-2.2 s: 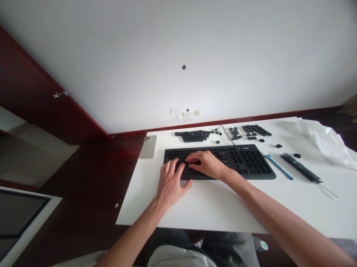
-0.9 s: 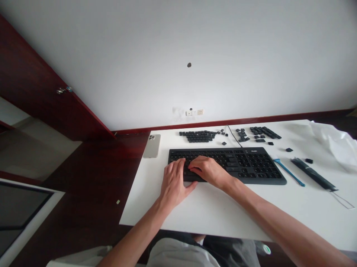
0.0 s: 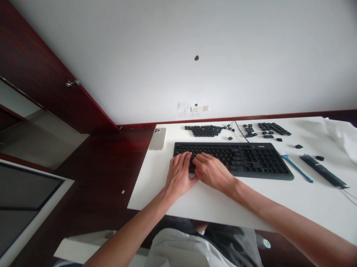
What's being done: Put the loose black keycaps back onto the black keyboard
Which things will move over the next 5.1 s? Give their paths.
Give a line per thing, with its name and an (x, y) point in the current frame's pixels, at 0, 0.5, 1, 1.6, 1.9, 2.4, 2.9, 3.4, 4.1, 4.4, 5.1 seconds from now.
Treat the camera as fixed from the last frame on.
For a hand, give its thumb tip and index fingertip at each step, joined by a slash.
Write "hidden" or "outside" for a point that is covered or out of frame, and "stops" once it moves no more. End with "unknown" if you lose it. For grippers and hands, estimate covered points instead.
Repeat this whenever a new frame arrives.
left hand: (196, 172)/(194, 153) (199, 173)/(193, 153) (199, 173)/(193, 153) (199, 173)/(193, 153) (199, 173)/(193, 153) (193, 173)/(194, 153) (198, 172)/(194, 157) (198, 172)/(195, 156) (198, 171)/(197, 159) (196, 167)/(196, 155) (182, 123)/(182, 124)
right hand: (198, 166)/(196, 169) (198, 161)/(194, 163) (199, 158)/(194, 160) (198, 159)/(194, 163) (197, 164)/(198, 169) (195, 170)/(196, 169) (198, 158)/(200, 163) (215, 144)/(214, 148) (212, 146)/(211, 151) (209, 148)/(209, 154) (205, 137)/(202, 137)

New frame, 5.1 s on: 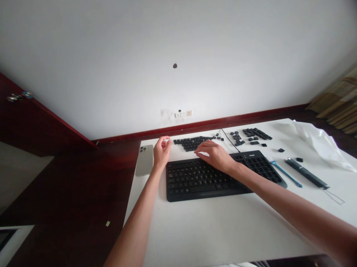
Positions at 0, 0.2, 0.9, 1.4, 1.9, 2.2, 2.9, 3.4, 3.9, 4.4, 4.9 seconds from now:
black keycap: (187, 150) (187, 150) (186, 153) (197, 181) (197, 185) (196, 184) (197, 185) (196, 185) (195, 185) hidden hidden
right hand: (199, 154)/(195, 154) (191, 152)/(190, 152) (187, 153)/(188, 156) (200, 180)/(198, 179) (199, 184)/(197, 186) (198, 185)/(196, 189) (199, 184)/(197, 188) (199, 184)/(197, 189) (204, 188)/(199, 193) (200, 188)/(197, 191) (203, 153)/(202, 153)

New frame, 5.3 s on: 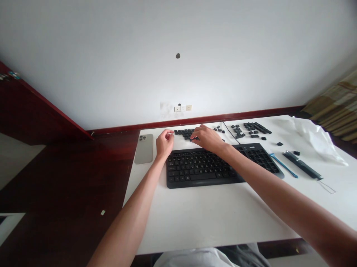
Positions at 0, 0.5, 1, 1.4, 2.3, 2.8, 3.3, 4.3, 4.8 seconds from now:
black keycap: (191, 140) (191, 141) (194, 142) (208, 154) (201, 169) (201, 170) (202, 172) (203, 169) hidden
right hand: (194, 140)/(192, 140) (192, 141)/(190, 143) (197, 144)/(192, 144) (207, 155)/(208, 153) (204, 168)/(201, 171) (205, 171)/(201, 171) (205, 171)/(202, 174) (210, 168)/(203, 169) (200, 139)/(197, 139)

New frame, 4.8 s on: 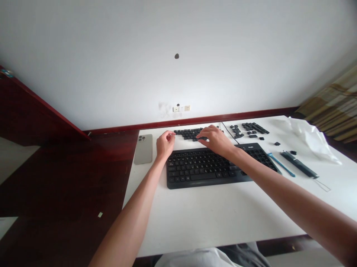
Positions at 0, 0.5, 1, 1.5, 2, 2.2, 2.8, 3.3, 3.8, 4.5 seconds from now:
black keycap: (195, 140) (193, 142) (201, 158) (204, 166) (208, 172) (207, 170) (206, 169) (206, 170) hidden hidden
right hand: (200, 139)/(197, 139) (194, 142)/(193, 143) (206, 158)/(196, 158) (210, 168)/(199, 165) (211, 172)/(209, 174) (211, 171)/(206, 170) (211, 171)/(204, 168) (210, 173)/(208, 178) (211, 174)/(208, 178) (200, 140)/(198, 141)

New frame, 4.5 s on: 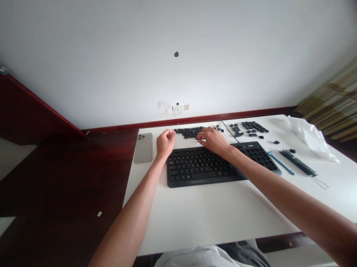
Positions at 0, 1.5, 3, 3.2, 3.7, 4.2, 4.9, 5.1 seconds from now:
black keycap: (198, 139) (213, 169) (213, 169) (213, 170) hidden hidden hidden hidden
right hand: (200, 139)/(198, 140) (214, 169)/(214, 172) (215, 168)/(215, 172) (215, 168)/(214, 172) (218, 176)/(218, 185) (206, 155)/(201, 154) (186, 136)/(183, 134) (184, 137)/(183, 137)

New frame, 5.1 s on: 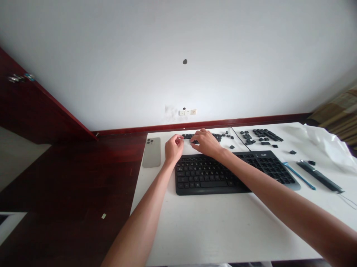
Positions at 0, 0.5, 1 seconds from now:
black keycap: (192, 142) (190, 141) (197, 148)
right hand: (193, 143)/(191, 142) (191, 141)/(188, 140) (199, 148)/(195, 148)

